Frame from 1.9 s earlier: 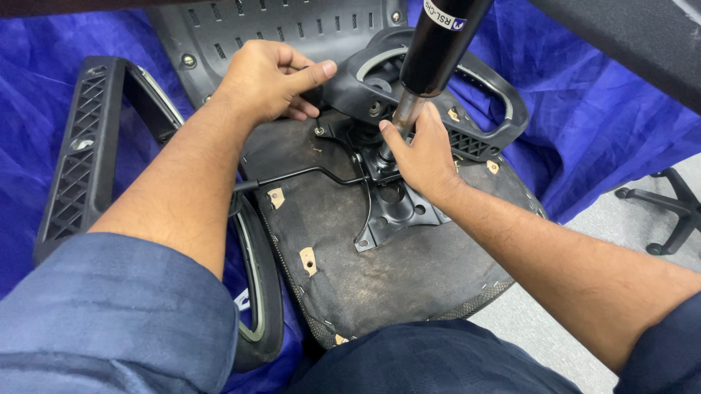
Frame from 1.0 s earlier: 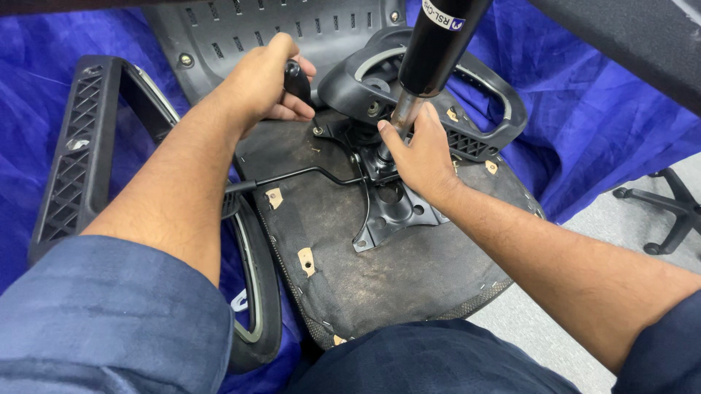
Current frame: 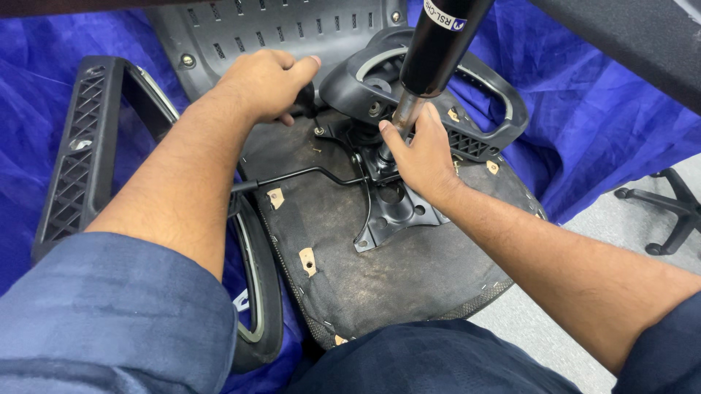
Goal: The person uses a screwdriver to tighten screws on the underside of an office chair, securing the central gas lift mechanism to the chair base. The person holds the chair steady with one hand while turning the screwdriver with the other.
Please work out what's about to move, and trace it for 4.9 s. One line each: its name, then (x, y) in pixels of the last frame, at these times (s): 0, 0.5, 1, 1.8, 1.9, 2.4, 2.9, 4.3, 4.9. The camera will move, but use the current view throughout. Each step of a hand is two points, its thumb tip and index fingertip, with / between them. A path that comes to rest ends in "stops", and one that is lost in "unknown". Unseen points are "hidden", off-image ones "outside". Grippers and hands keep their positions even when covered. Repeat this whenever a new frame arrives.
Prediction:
left hand: (316, 60)/(298, 83) (313, 46)/(313, 86) (302, 53)/(330, 93) (322, 62)/(291, 81) (321, 66)/(291, 83) (332, 64)/(297, 79) (329, 59)/(299, 82) (323, 71)/(307, 76) (336, 87)/(308, 86)

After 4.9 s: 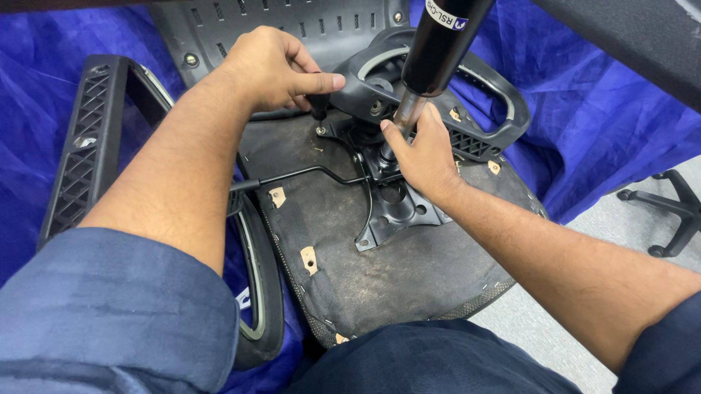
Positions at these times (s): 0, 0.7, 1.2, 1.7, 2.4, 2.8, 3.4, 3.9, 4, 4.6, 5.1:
black-handled screwdriver: (318, 103) (310, 95) (316, 91) (317, 95) (311, 98) (315, 107) (306, 118) stops
left hand: (337, 87)/(309, 86) (317, 54)/(306, 74) (315, 42)/(321, 83) (329, 76)/(310, 88) (329, 77)/(296, 82) (336, 85)/(309, 93) (285, 113)/(268, 90) (299, 90)/(288, 95) (309, 82)/(284, 93) (314, 105)/(296, 121) (304, 101)/(285, 106)

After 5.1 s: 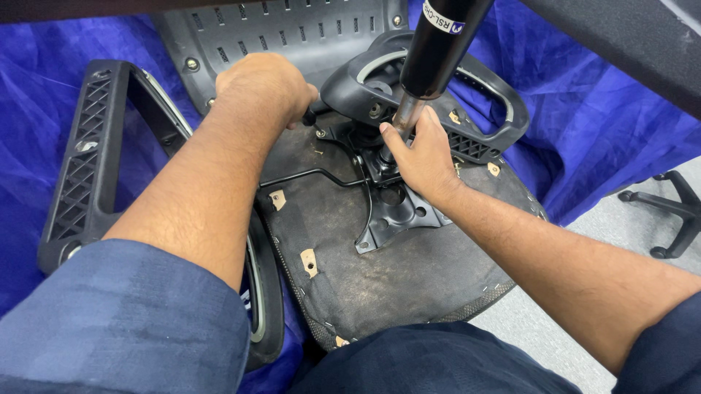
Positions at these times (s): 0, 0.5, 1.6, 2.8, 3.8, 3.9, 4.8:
black-handled screwdriver: (309, 115) (306, 117) (309, 116) (308, 119) (361, 145) (365, 141) (353, 137)
left hand: (306, 103)/(287, 108) (279, 106)/(286, 104) (280, 108)/(316, 97) (294, 103)/(292, 110) (337, 130)/(333, 146) (333, 133)/(348, 156) (324, 169)/(303, 200)
right hand: (385, 127)/(401, 125) (386, 126)/(400, 123) (381, 129)/(399, 122) (388, 130)/(405, 128) (341, 146)/(354, 127) (348, 138)/(357, 119) (357, 149)/(355, 122)

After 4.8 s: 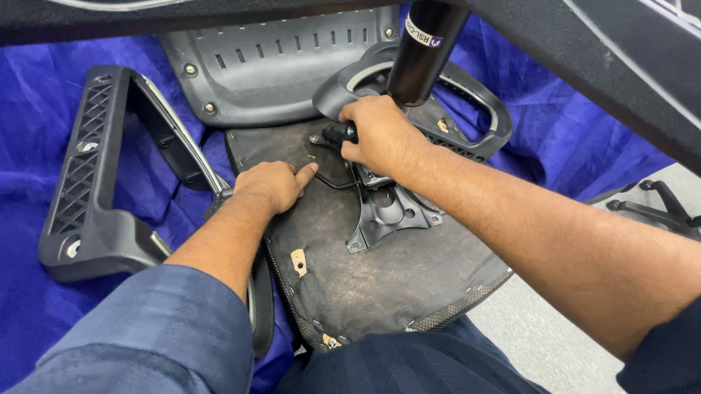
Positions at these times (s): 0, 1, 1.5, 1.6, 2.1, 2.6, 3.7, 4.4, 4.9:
black-handled screwdriver: (337, 134) (342, 131) (337, 162) (331, 174) (343, 171) (343, 171) (343, 171) (333, 159) (336, 160)
black plastic loop armrest: (427, 107) (427, 107) (427, 107) (427, 107) (427, 107) (425, 111) (455, 116) (453, 125) (453, 125)
left hand: (316, 168)/(297, 199) (318, 169)/(300, 199) (332, 133)/(335, 150) (339, 146)/(333, 163) (339, 128)/(320, 123) (346, 87)/(340, 109) (345, 92)/(345, 85) (323, 174)/(318, 185) (327, 173)/(323, 154)
right hand: (348, 148)/(345, 122) (341, 141)/(345, 117) (343, 181)/(332, 148) (344, 189)/(331, 161) (431, 138)/(439, 155) (447, 121)/(423, 147) (456, 134)/(434, 130) (344, 206)/(337, 170) (348, 196)/(345, 167)

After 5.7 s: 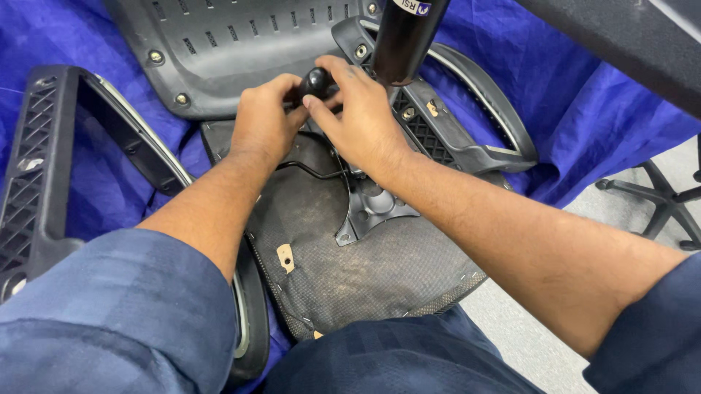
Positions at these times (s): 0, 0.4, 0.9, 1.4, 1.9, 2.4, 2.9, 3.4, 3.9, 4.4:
black-handled screwdriver: (311, 88) (259, 82) (256, 83) (259, 79) (247, 74) (255, 74) (253, 72) (254, 70) (260, 70) (271, 70)
left hand: (309, 108)/(304, 88) (270, 96)/(255, 88) (271, 99)/(256, 92) (276, 91)/(249, 72) (261, 74)/(243, 78) (269, 77)/(249, 77) (269, 74)/(248, 72) (270, 74)/(249, 71) (274, 76)/(253, 69) (290, 81)/(261, 59)
right hand: (311, 103)/(320, 68) (351, 162)/(353, 161) (361, 190)/(365, 184) (357, 223)/(364, 199) (357, 233)/(362, 199) stops

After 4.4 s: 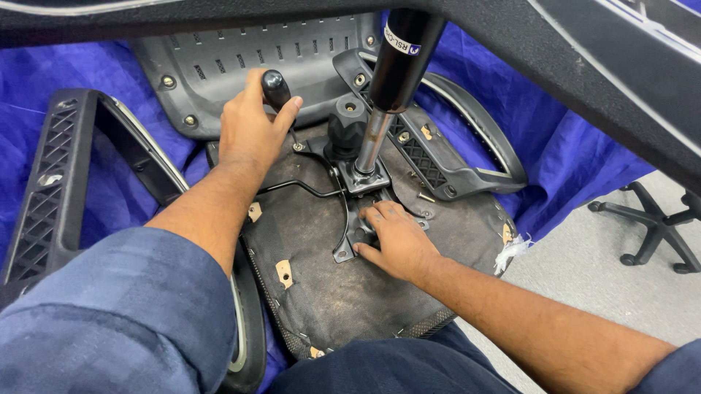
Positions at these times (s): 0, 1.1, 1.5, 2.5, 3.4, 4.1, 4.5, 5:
black-handled screwdriver: (279, 96) (285, 104) (283, 99) (291, 99) (291, 92) (302, 99) (299, 96) (298, 95)
left hand: (297, 103)/(270, 81) (301, 107)/(276, 100) (303, 103)/(272, 77) (301, 76)/(281, 77) (286, 57)/(293, 62) (314, 68)/(316, 69) (314, 67)/(300, 77) (308, 62)/(308, 75)
right hand: (356, 250)/(363, 215) (358, 250)/(362, 215) (358, 251)/(362, 215) (355, 264)/(360, 215) (354, 270)/(358, 213) stops

